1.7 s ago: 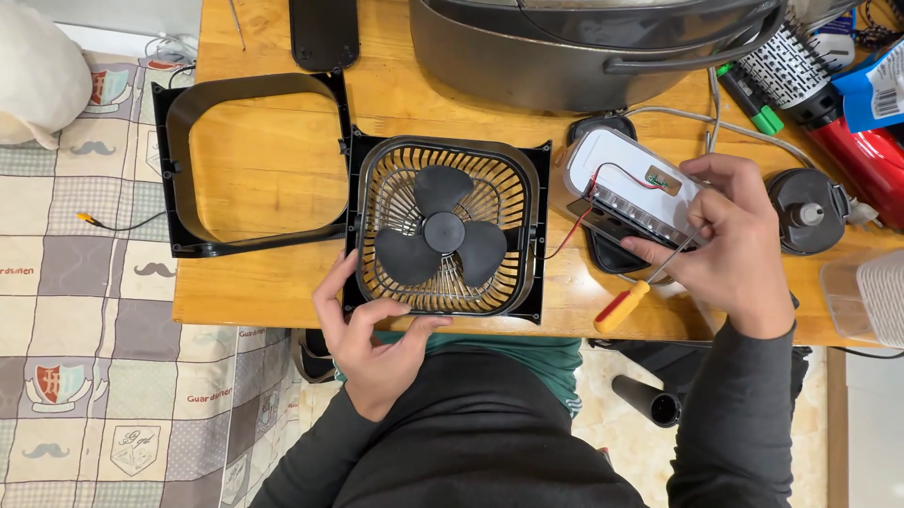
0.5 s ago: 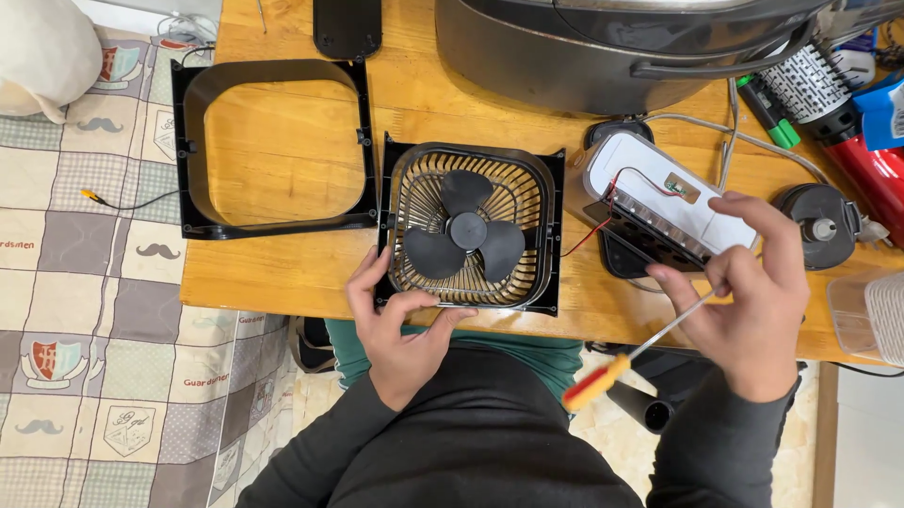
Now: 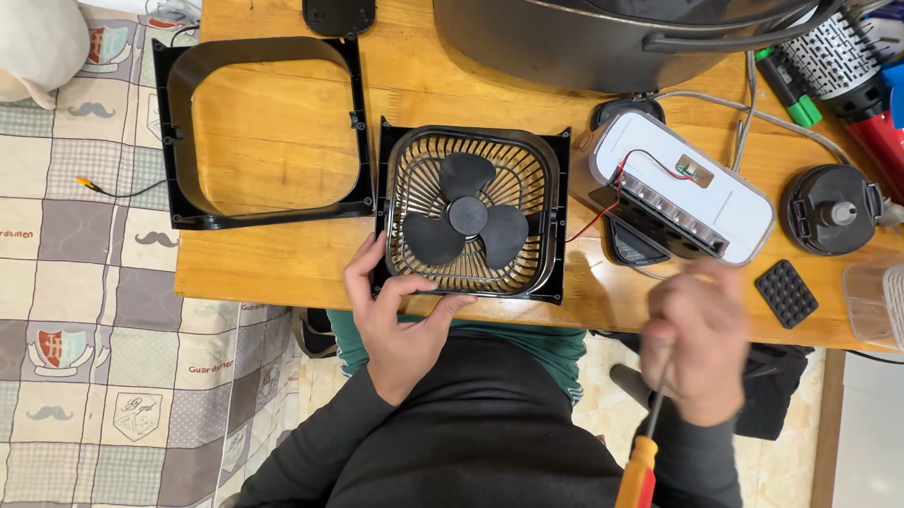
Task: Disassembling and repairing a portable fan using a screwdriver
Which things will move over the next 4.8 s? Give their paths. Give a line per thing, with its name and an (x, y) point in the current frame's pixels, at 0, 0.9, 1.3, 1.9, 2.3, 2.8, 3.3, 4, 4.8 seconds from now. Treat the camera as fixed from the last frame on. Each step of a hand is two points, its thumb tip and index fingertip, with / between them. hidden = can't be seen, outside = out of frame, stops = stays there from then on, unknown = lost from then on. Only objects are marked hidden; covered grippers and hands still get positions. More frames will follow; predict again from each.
yellow and red screwdriver: (647, 437) (470, 320) (480, 320) (481, 327) (481, 325) (481, 323) (480, 317) (492, 326) (491, 305)
right hand: (660, 324)/(654, 320) (526, 298)/(543, 270) (527, 299)/(553, 272) (520, 294)/(556, 274) (520, 293)/(555, 274) (521, 292)/(554, 272) (521, 288)/(554, 270) (524, 296)/(553, 270) (527, 288)/(544, 254)

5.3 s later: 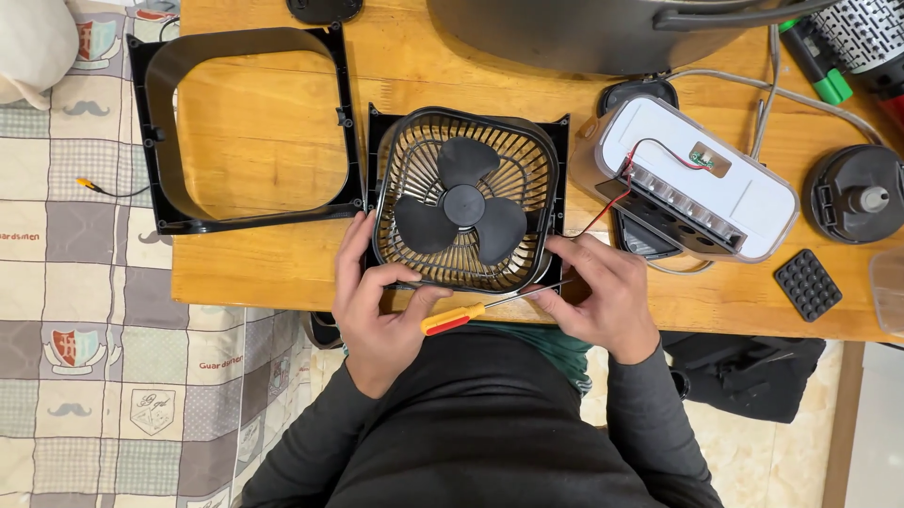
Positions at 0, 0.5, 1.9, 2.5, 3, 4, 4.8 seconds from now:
yellow and red screwdriver: (487, 305) (487, 304) (492, 298) (496, 295) (493, 294) (894, 287) (881, 205)
left hand: (449, 280)/(412, 278) (452, 280)/(413, 280) (467, 287)/(433, 284) (467, 282)/(433, 275) (469, 281)/(433, 269) (465, 274)/(434, 267) (464, 278)/(426, 254)
right hand: (528, 285)/(545, 247) (529, 284)/(547, 241) (536, 282)/(562, 240) (536, 279)/(564, 242) (534, 279)/(565, 235) (752, 245)/(835, 282) (690, 238)/(812, 250)

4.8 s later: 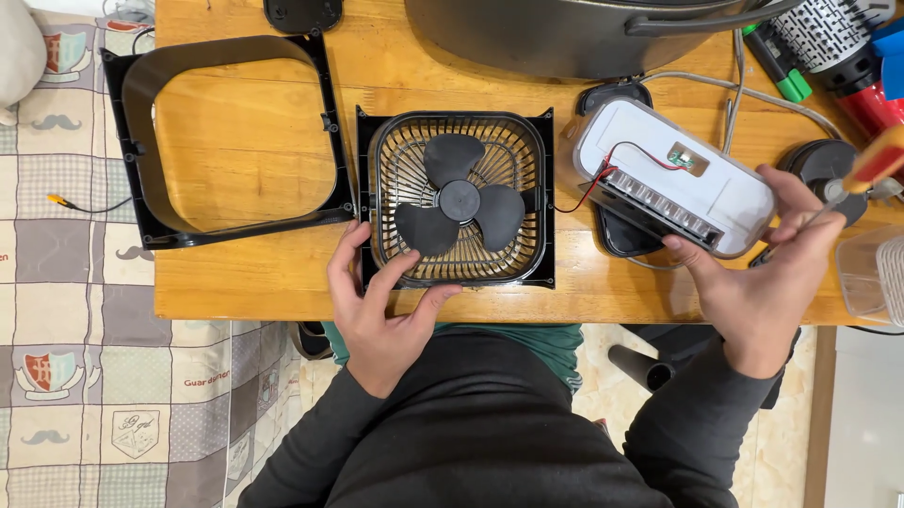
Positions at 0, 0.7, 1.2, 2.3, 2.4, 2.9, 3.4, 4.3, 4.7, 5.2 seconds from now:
yellow and red screwdriver: (845, 195) outside outside (639, 450) outside (743, 171) (769, 234) (733, 264) (730, 270) (712, 293)
translucent white fan tank with strap: (672, 179) (769, 238) (752, 293) (551, 314) (530, 312) (527, 325) (517, 345) (487, 330) stops
left hand: (456, 280)/(418, 258) (458, 281)/(414, 253) (541, 376)/(507, 332) (507, 451)/(492, 323) (469, 438)/(463, 305) (436, 429)/(467, 280) (415, 409)/(393, 322) (371, 356)/(376, 319) (380, 363)/(382, 330) (379, 361)/(372, 334)
right hand: (672, 232)/(785, 239) (732, 308)/(898, 318) (679, 331)/(866, 456) (605, 411)/(744, 407) (706, 322)/(797, 342) (671, 300)/(683, 306) (615, 371)/(672, 338) (570, 372)/(639, 342) (574, 368)/(640, 343) (577, 367)/(637, 340)

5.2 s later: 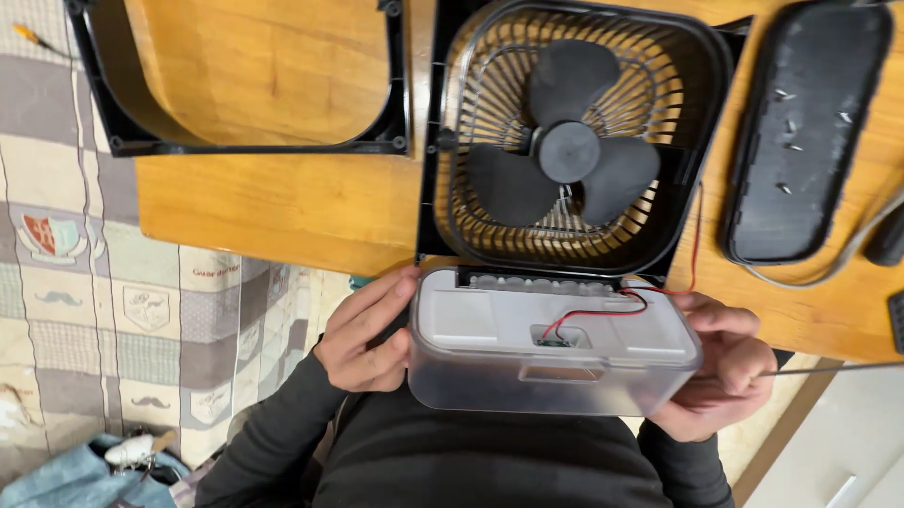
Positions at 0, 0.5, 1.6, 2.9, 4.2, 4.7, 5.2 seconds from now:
yellow and red screwdriver: (869, 365) (865, 383) outside (890, 339) (897, 393) (893, 379) (873, 358)
translucent white fan tank with strap: (554, 343) (553, 346) (540, 350) (559, 335) (533, 346) stops
left hand: (411, 354)/(409, 331) (406, 350)/(407, 326) (408, 334)/(410, 322) (408, 353)/(411, 310) (403, 331)/(401, 316) (402, 341)/(402, 314) (394, 330)/(392, 313)
right hand: (638, 389)/(726, 381) (642, 406)/(728, 392) (649, 393)/(726, 388) (657, 388)/(728, 389) (649, 398)/(722, 398) (659, 396)/(728, 398) (656, 393)/(728, 397)

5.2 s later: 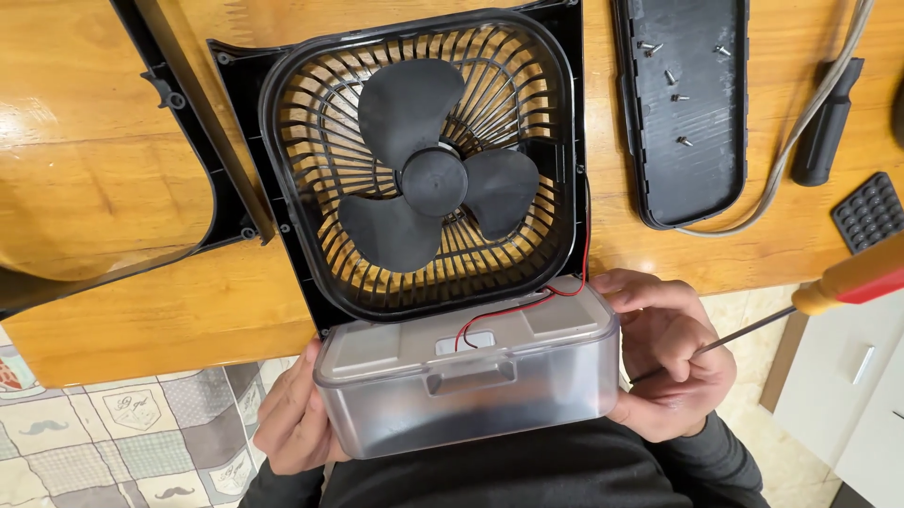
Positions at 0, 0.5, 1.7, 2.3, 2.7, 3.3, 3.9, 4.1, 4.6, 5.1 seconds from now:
yellow and red screwdriver: (795, 306) (773, 308) (738, 302) (733, 298) (724, 292) (853, 186) (840, 5) (843, 2) (853, 11) (818, 39)
black fan with grille and housing: (434, 182) (434, 182) (434, 182) (434, 182) (434, 182) (434, 182) (434, 182) (418, 162) (407, 158) (413, 164)
translucent white fan tank with strap: (469, 370) (456, 370) (435, 378) (436, 382) (438, 374) (446, 367) (469, 371) stops
left hand: (331, 400)/(316, 391) (330, 428)/(310, 393) (317, 461)/(288, 421) (313, 453)/(292, 416) (316, 450)/(297, 411) (324, 446)/(295, 399) (545, 287)/(530, 256) (585, 192)/(562, 199) (578, 245)/(602, 151) (570, 259)/(583, 144)
right hand: (599, 393)/(671, 376) (592, 393)/(669, 375) (587, 404)/(657, 365) (575, 398)/(652, 359) (579, 392)/(649, 357) (641, 305)/(720, 318) (581, 230)/(698, 246) (583, 223)/(698, 236) (584, 205)/(692, 230) (584, 205)/(681, 233)

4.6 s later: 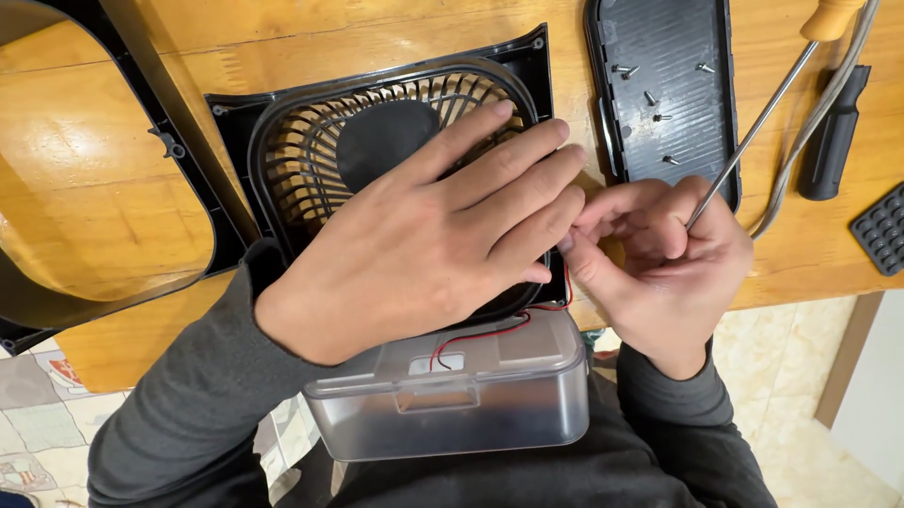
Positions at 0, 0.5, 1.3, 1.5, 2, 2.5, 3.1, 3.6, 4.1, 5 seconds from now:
yellow and red screwdriver: (815, 42) (781, 70) (720, 173) (729, 177) (701, 210) (640, 243) (714, 220) (894, 267) outside outside
left hand: (556, 271)/(565, 186) (552, 284)/(552, 177) (565, 287)/(551, 183) (562, 289)/(550, 181) (573, 278)/(555, 183) (573, 281)/(548, 195) (556, 279)/(549, 193) (569, 279)/(552, 200) (569, 259)/(542, 239) (575, 271)/(545, 223)
right hand: (562, 232)/(665, 260) (560, 233)/(655, 263) (569, 246)/(636, 289) (611, 270)/(623, 283) (572, 246)/(632, 292) (580, 235)/(625, 291) (630, 278)/(620, 283) (724, 300)/(661, 268) (811, 352)/(757, 292) (803, 320)/(739, 285)

